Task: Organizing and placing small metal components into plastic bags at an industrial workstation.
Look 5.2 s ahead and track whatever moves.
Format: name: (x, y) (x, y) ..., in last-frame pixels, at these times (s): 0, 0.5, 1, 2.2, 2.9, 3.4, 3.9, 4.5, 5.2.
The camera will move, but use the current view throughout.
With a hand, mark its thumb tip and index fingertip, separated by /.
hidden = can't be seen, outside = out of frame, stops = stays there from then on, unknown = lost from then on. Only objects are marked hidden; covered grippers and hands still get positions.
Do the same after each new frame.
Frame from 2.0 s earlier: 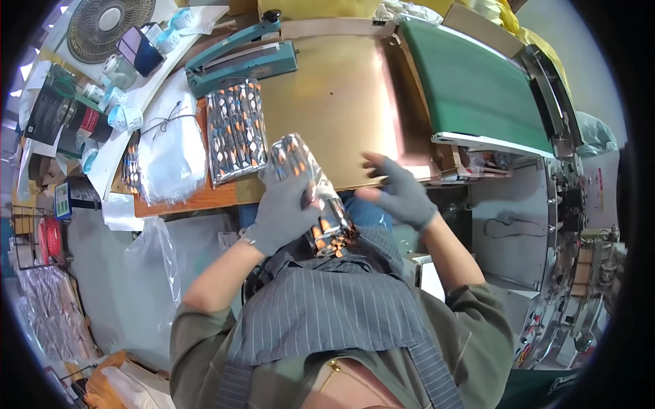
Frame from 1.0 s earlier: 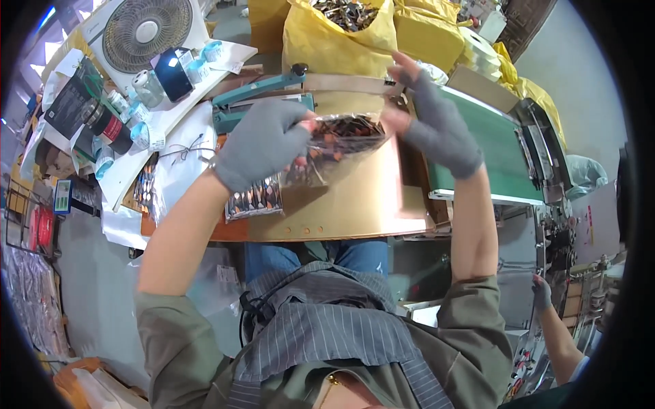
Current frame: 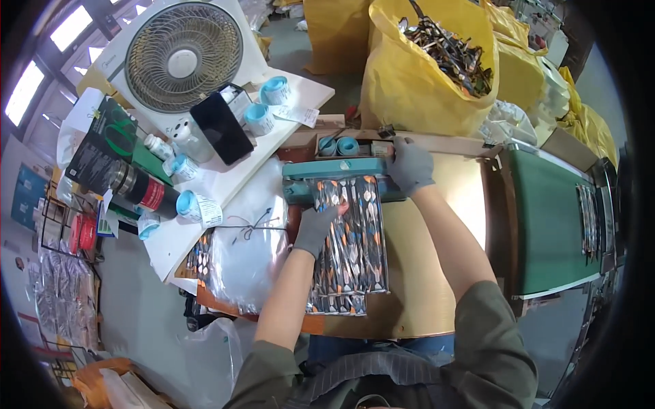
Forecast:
clear bag filled with patterned packets: (349, 235) (347, 233) (340, 304) hidden hidden hidden hidden hidden hidden
clear bag filled with patterned packets: (334, 303) (339, 316) hidden hidden hidden hidden hidden hidden hidden
teal heat sealer lever: (336, 168) (336, 168) (343, 157) stops
large translucent plastic sack: (220, 353) (220, 353) (220, 353) (220, 371) stops
small clear plastic bag: hidden hidden hidden hidden (255, 259) (301, 289) (325, 305) (291, 324) (364, 251)
left hand: (342, 206)/(337, 203) (308, 253)/(291, 248) (320, 316)/(324, 303) (193, 396)/(210, 400) (271, 268)/(263, 263) (327, 304)/(330, 298) (317, 362)/(337, 358) (264, 385)/(271, 382) (410, 252)/(398, 233)
right hand: (389, 147)/(396, 147) (387, 150)/(397, 146) (364, 323)/(342, 302) (236, 357)/(215, 337) (396, 302)/(406, 280) (396, 297)/(403, 273) (384, 280)/(377, 282) (360, 317)/(368, 294) (516, 242)/(538, 214)

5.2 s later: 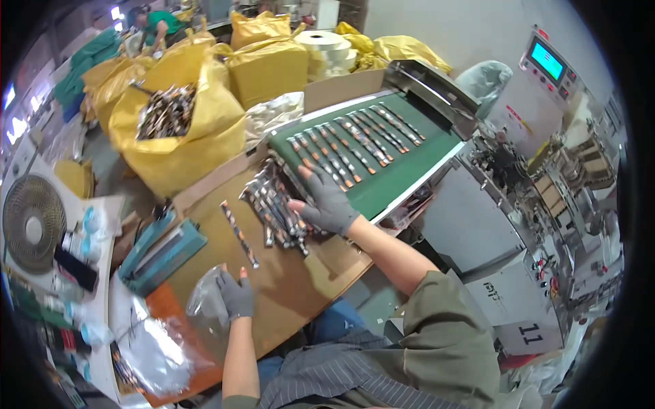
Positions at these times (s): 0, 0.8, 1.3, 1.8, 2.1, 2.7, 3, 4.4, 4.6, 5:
small clear plastic bag: (209, 297) (199, 294) (226, 265) (188, 269) (207, 284) (215, 304) (283, 330) (228, 291) (232, 289) (209, 293)
bundle of patterned stick packets: (278, 204) (281, 200) (273, 230) (245, 242) (257, 282) (302, 344) (290, 338) (229, 294) (233, 291) (209, 295)
left hand: (243, 273)/(224, 266) (225, 259)/(223, 258) (240, 221)/(240, 225) (257, 282)/(219, 237) (272, 311)/(246, 270) (252, 343)/(241, 324) (308, 381)/(293, 390) (216, 298)/(204, 282) (210, 282)/(208, 277) (177, 277)/(178, 275)
right hand: (297, 205)/(308, 167) (308, 177)/(310, 162) (255, 205)/(276, 192) (252, 274)/(238, 212) (244, 318)/(226, 256) (239, 310)/(218, 307) (305, 350)/(300, 348) (193, 244)/(206, 239) (176, 198)/(190, 194) (173, 212)/(178, 208)

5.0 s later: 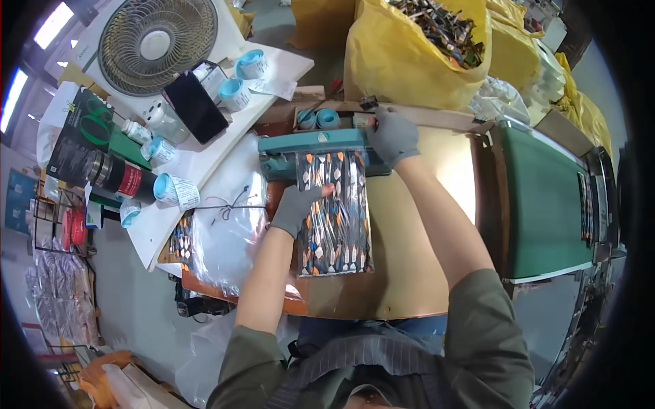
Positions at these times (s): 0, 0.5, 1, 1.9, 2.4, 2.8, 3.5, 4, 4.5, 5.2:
small clear plastic bag: (334, 213) (326, 208) (300, 243) (310, 234) stops
bundle of patterned stick packets: (334, 215) (326, 210) (300, 246) (310, 234) stops
small clear plastic bag: hidden hidden (388, 228) (257, 254) (167, 168) (172, 160) (356, 232) (356, 226) (359, 227) (343, 233)
bundle of patterned stick packets: (587, 208) (587, 208) (587, 208) (587, 208) (587, 208) (587, 208) (587, 208) (587, 208) (587, 208) (457, 194)
left hand: (329, 187)/(325, 182) (320, 193)/(314, 184) (303, 271)/(285, 241) (236, 267)/(233, 224) (207, 97)/(158, 111) (208, 91)/(160, 108) (402, 242)/(382, 221) (400, 238)/(379, 217) (401, 239)/(380, 218) (393, 246)/(376, 222)
right hand: (372, 118)/(378, 118) (376, 132)/(381, 128) (418, 223)/(421, 218) (394, 275)/(407, 241) (396, 296)/(407, 273) (397, 295)/(407, 272) (463, 377)/(470, 361) unknown

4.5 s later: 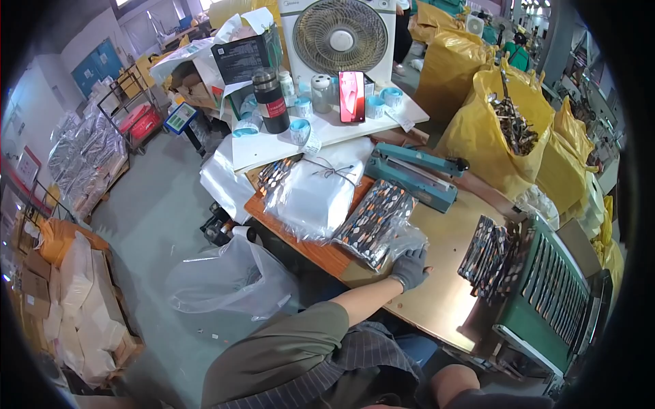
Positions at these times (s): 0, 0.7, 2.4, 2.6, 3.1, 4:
small clear plastic bag: (402, 243) (393, 237) (417, 213) (412, 212) (416, 219) hidden
bundle of patterned stick packets: (489, 258) (478, 251) (465, 254) (462, 251) (440, 255) (393, 302)
single patterned stick packet: hidden hidden (563, 276) (539, 247) hidden hidden
left hand: (428, 267)/(420, 244) (421, 267)/(418, 242) (446, 246)/(442, 222) (444, 244)/(439, 220) (456, 223)/(448, 234) (415, 267)/(435, 265)

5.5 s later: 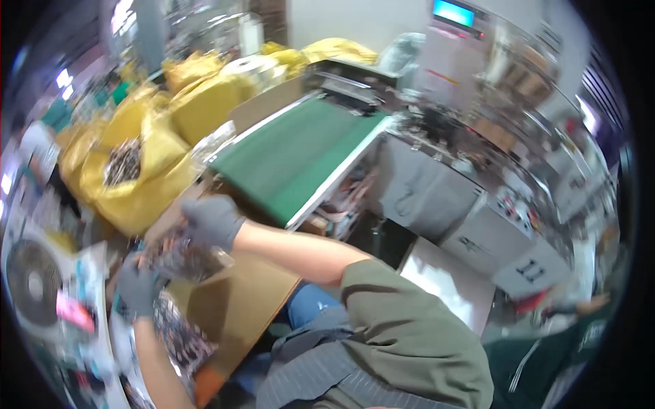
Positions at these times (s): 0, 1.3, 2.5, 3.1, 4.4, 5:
small clear plastic bag: (182, 256) (176, 302) (203, 371) outside hidden hidden
bundle of patterned stick packets: (182, 256) (178, 304) (203, 371) outside hidden hidden
small clear plastic bag: hidden hidden hidden hidden (158, 369) (208, 327)
left hand: (144, 256)/(149, 260) (159, 292)/(163, 292) (186, 372)/(179, 364) outside (167, 368)/(162, 371) (180, 353)/(188, 349)
right hand: (189, 225)/(191, 216) (116, 241)/(122, 231) (210, 356)/(206, 362) outside (252, 320)/(240, 303) (211, 304)/(221, 298)

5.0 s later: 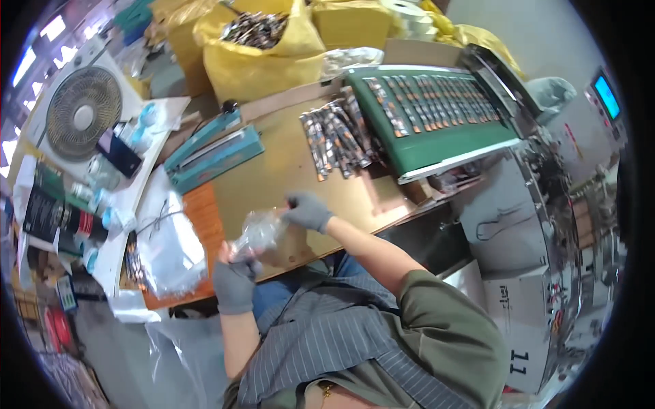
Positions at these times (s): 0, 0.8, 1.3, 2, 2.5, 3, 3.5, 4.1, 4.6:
small clear plastic bag: (258, 233) (221, 212) (232, 183) hidden hidden hidden (233, 182) (255, 177) (218, 168)
bundle of patterned stick packets: (338, 138) (332, 138) (328, 148) (328, 148) (328, 148) (328, 148) (329, 137) (315, 140) (277, 135)
left hand: (213, 247)/(226, 247) (268, 197)/(249, 185) (283, 173)/(269, 162) (292, 161)/(277, 138) (279, 164)/(260, 151) (273, 158)/(256, 150) (284, 170)/(264, 159) (280, 133)/(295, 143) (296, 189)/(269, 147)
right hand: (272, 210)/(284, 209) (329, 139)/(352, 113) (347, 205)/(362, 184) (335, 238)/(352, 194) (335, 237)/(353, 195) (331, 234)/(345, 190) (396, 120)/(411, 107) (300, 137)/(318, 130) (289, 174)/(277, 133)

